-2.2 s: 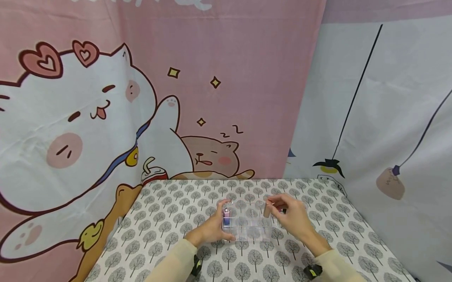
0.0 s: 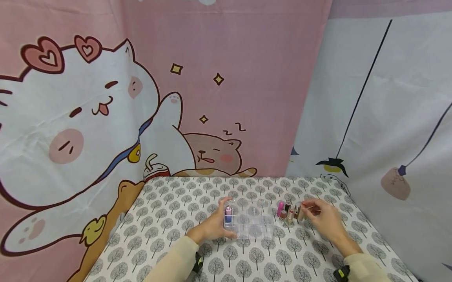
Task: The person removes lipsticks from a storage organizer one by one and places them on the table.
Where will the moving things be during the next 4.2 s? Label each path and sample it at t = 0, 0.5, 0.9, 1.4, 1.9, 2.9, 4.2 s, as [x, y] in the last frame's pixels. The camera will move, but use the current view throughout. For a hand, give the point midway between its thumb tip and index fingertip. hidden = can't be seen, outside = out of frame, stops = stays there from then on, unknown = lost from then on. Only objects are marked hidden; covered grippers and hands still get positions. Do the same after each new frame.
right hand: [309, 209] [308, 211] [307, 212] [307, 212] [308, 211] [302, 203] [280, 206]

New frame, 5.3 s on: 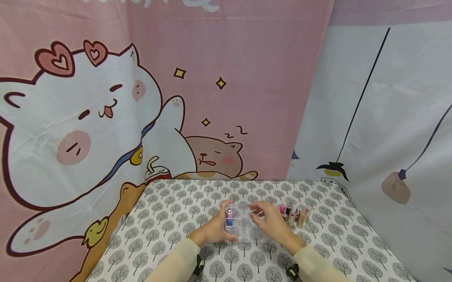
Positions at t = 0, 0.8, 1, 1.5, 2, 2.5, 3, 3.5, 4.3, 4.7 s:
right hand: [254, 212] [245, 212] [243, 212] [238, 212] [234, 214] [235, 215] [234, 215] [235, 214] [236, 213] [237, 210]

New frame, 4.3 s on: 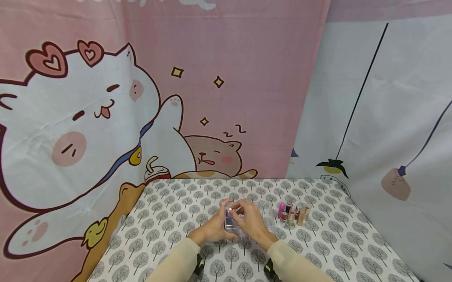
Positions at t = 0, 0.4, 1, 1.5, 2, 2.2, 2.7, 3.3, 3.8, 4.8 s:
pink and blue gradient lipstick: [229, 215] [229, 213] [231, 210] [233, 209] [241, 208] [244, 207] [254, 207] [264, 206] [275, 205] [298, 203]
right hand: [236, 212] [237, 209] [238, 206] [239, 203] [247, 202] [251, 202] [261, 202] [272, 200] [284, 198] [309, 196]

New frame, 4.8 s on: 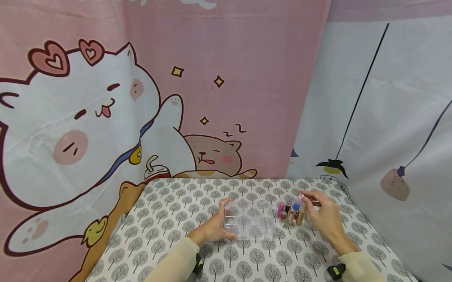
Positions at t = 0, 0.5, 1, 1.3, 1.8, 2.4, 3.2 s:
pink and blue gradient lipstick: [297, 203] [308, 203] [315, 207] [314, 211] [310, 218] stops
right hand: [308, 196] [318, 196] [324, 200] [322, 204] [319, 212] stops

